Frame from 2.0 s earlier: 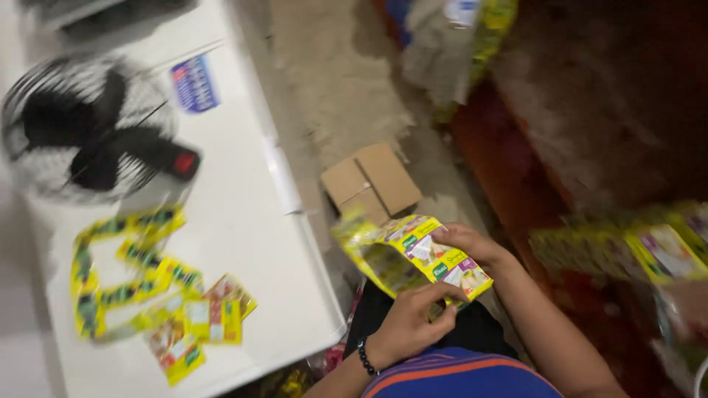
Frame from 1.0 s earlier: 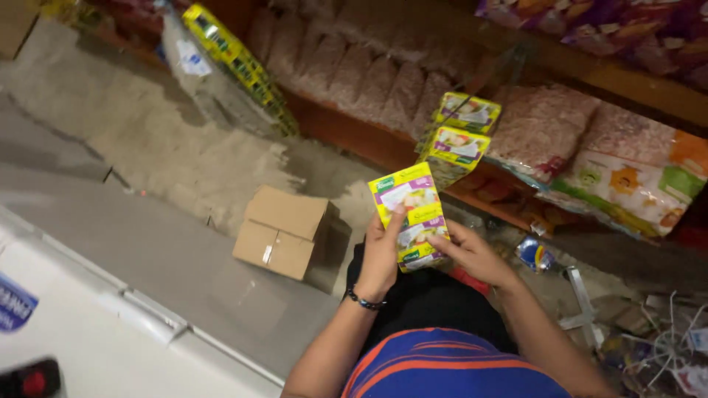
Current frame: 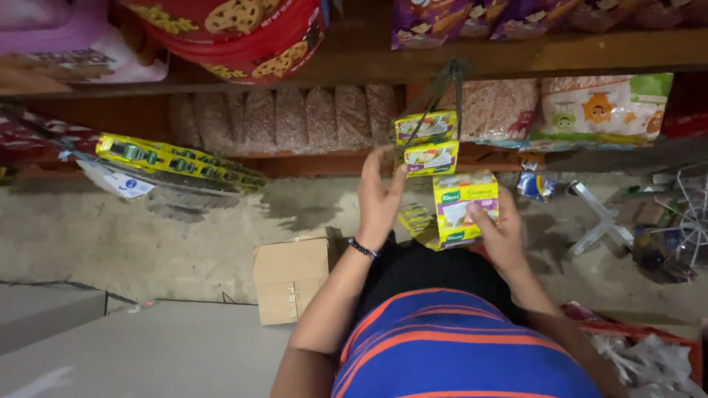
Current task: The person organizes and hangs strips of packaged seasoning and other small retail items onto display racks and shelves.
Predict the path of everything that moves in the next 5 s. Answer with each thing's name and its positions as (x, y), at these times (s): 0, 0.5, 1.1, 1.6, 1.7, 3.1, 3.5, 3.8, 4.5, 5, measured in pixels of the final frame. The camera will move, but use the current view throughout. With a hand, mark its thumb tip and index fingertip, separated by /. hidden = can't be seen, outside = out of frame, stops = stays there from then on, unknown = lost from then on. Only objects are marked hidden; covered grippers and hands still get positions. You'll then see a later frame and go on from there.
wide yellow and purple Knorr sinigang sachet strip: (465, 210) (464, 196) (464, 184) (452, 173) (454, 174) (445, 205) (465, 208) (463, 202) (453, 188) (444, 177)
left hand: (404, 167)/(390, 148) (419, 165)/(403, 148) (430, 178)/(420, 154) (431, 190)/(412, 151) (431, 191)/(414, 151) (422, 188)/(418, 162) (427, 186)/(416, 158) (428, 186)/(416, 156) (423, 187)/(408, 151) (421, 183)/(415, 159)
right hand: (472, 207)/(478, 187) (474, 202)/(476, 184) (473, 192)/(478, 166) (460, 167)/(468, 141) (462, 164)/(464, 143) (459, 236)/(447, 229) (495, 221)/(484, 214) (486, 195)/(475, 190) (466, 169)/(460, 171) (467, 167)/(478, 154)

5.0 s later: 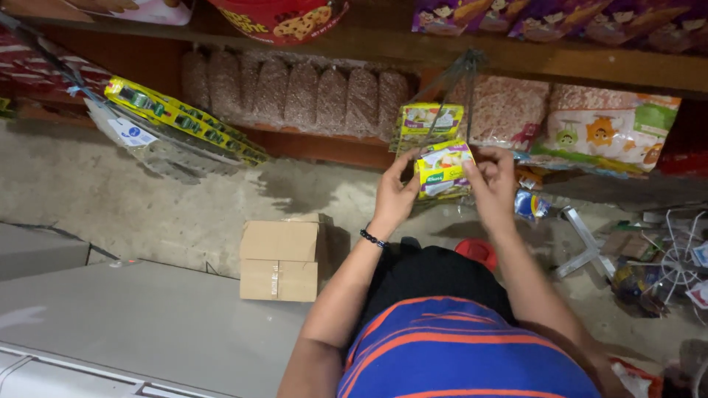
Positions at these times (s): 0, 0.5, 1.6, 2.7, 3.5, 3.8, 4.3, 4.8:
wide yellow and purple Knorr sinigang sachet strip: (445, 171) (439, 179) (455, 189) (444, 177) (449, 204) (457, 200) (457, 189) (455, 189)
right hand: (468, 164)/(480, 154) (438, 222)/(436, 204) (466, 182)/(467, 161) (460, 167)/(482, 147) (465, 235)/(462, 213) (478, 218)/(473, 192) (477, 193)/(469, 174) (474, 189)/(468, 172)

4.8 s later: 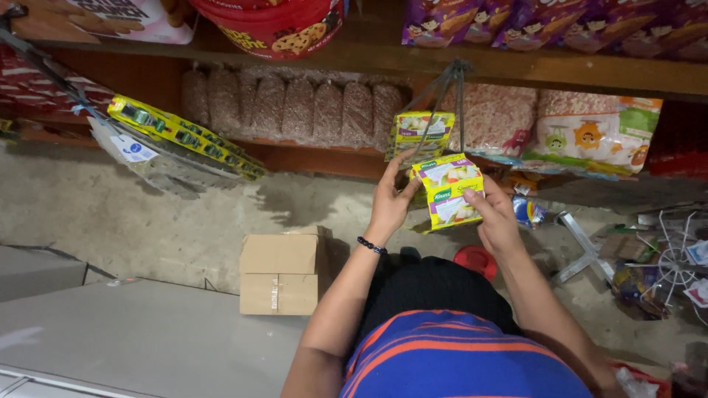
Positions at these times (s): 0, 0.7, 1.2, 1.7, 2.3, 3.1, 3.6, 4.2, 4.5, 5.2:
wide yellow and purple Knorr sinigang sachet strip: (450, 192) (448, 193) (442, 186) (442, 189) (442, 184) (438, 176) (434, 172) (433, 166) (426, 163) (428, 157)
left hand: (421, 182)/(414, 150) (420, 180)/(413, 151) (417, 180)/(414, 150) (418, 178)/(415, 150) (416, 180)/(411, 149) (417, 178)/(411, 148) (413, 176)/(414, 155) (416, 171)/(408, 153) (414, 168)/(402, 147) (413, 162)/(395, 145)
right hand: (468, 192)/(461, 176) (463, 186)/(456, 173) (457, 175)/(451, 161) (454, 180)/(455, 162) (457, 178)/(462, 171) (456, 164)/(465, 149) (453, 172)/(467, 152) (433, 174)/(448, 155) (430, 177)/(451, 149) (436, 169)/(451, 144)

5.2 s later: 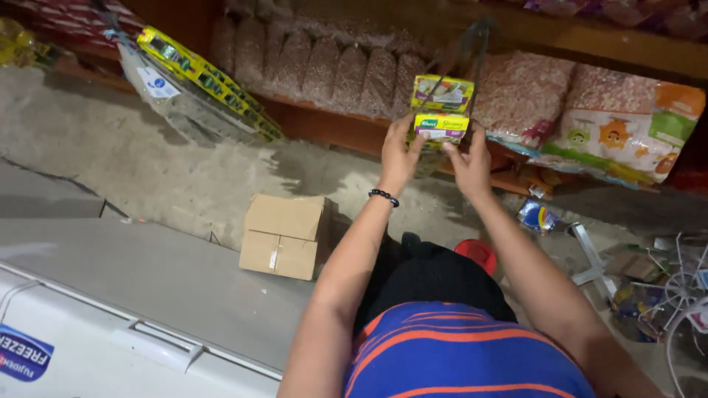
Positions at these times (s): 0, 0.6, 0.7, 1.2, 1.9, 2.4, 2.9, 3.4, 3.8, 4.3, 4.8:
wide yellow and purple Knorr sinigang sachet strip: (440, 130) (430, 149) stops
narrow yellow and green seasoning sachet strip: hidden hidden outside outside outside outside outside outside outside outside (188, 380)
left hand: (424, 133)/(410, 114) (367, 261)/(355, 257) (357, 275)/(351, 274) (336, 287)/(326, 277) outside outside outside outside outside outside (184, 381)/(213, 362)
right hand: (446, 143)/(466, 120) (474, 268)/(470, 257) (479, 275)/(476, 263) (429, 234)/(425, 223) outside outside outside outside outside (251, 380)/(238, 363) (207, 346)/(216, 366)

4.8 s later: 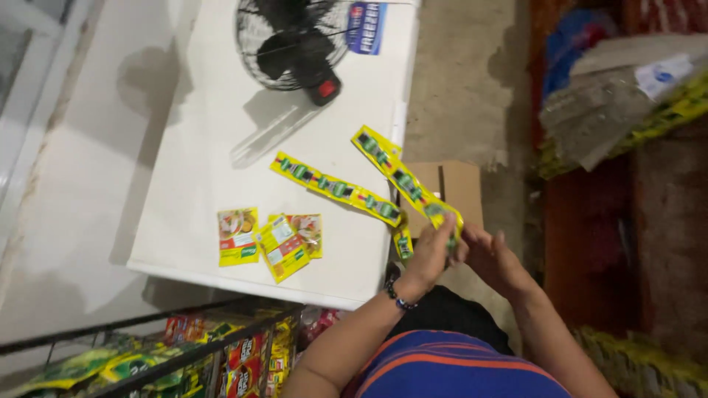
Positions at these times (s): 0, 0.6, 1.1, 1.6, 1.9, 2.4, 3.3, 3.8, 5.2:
narrow yellow and green seasoning sachet strip: (409, 199) (504, 274) (553, 337) (643, 369) (661, 364) outside outside outside (614, 386)
left hand: (447, 213)/(459, 232) (523, 306)/(509, 312) outside (692, 376)/(705, 396) outside outside outside outside outside
right hand: (501, 236)/(456, 236) (525, 268)/(502, 261) (565, 285)/(539, 273) outside/(616, 384) outside outside outside outside (564, 389)/(556, 378)

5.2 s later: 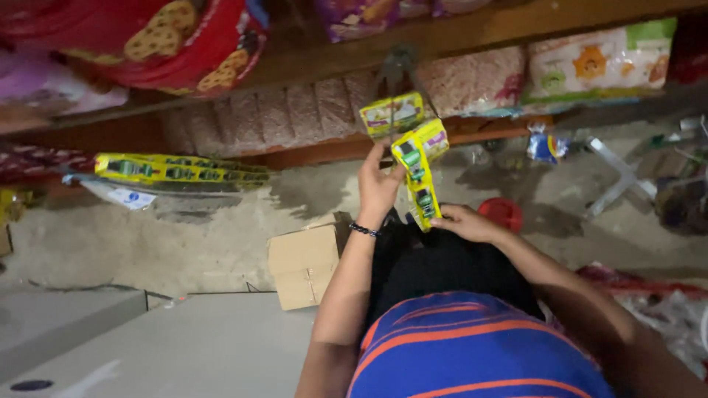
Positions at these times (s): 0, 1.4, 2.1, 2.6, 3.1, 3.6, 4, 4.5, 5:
narrow yellow and green seasoning sachet strip: (418, 182) (414, 159) (415, 173) (431, 184) (420, 159) (416, 151) (412, 156) (418, 161) (408, 154)
left hand: (405, 164)/(397, 137) (411, 167)/(385, 130) (404, 162)/(394, 137) (404, 161)/(391, 134) (408, 164)/(388, 135) (406, 163)/(381, 133) (405, 160)/(388, 138) (402, 161)/(390, 139) (402, 162)/(383, 138)
right hand: (432, 222)/(427, 220) (409, 143)/(414, 113) (415, 214)/(408, 204) (449, 219)/(441, 200) (431, 156)/(434, 146) (429, 149)/(425, 120) (419, 148)/(421, 123) (430, 188)/(425, 179) (419, 148)/(415, 134)

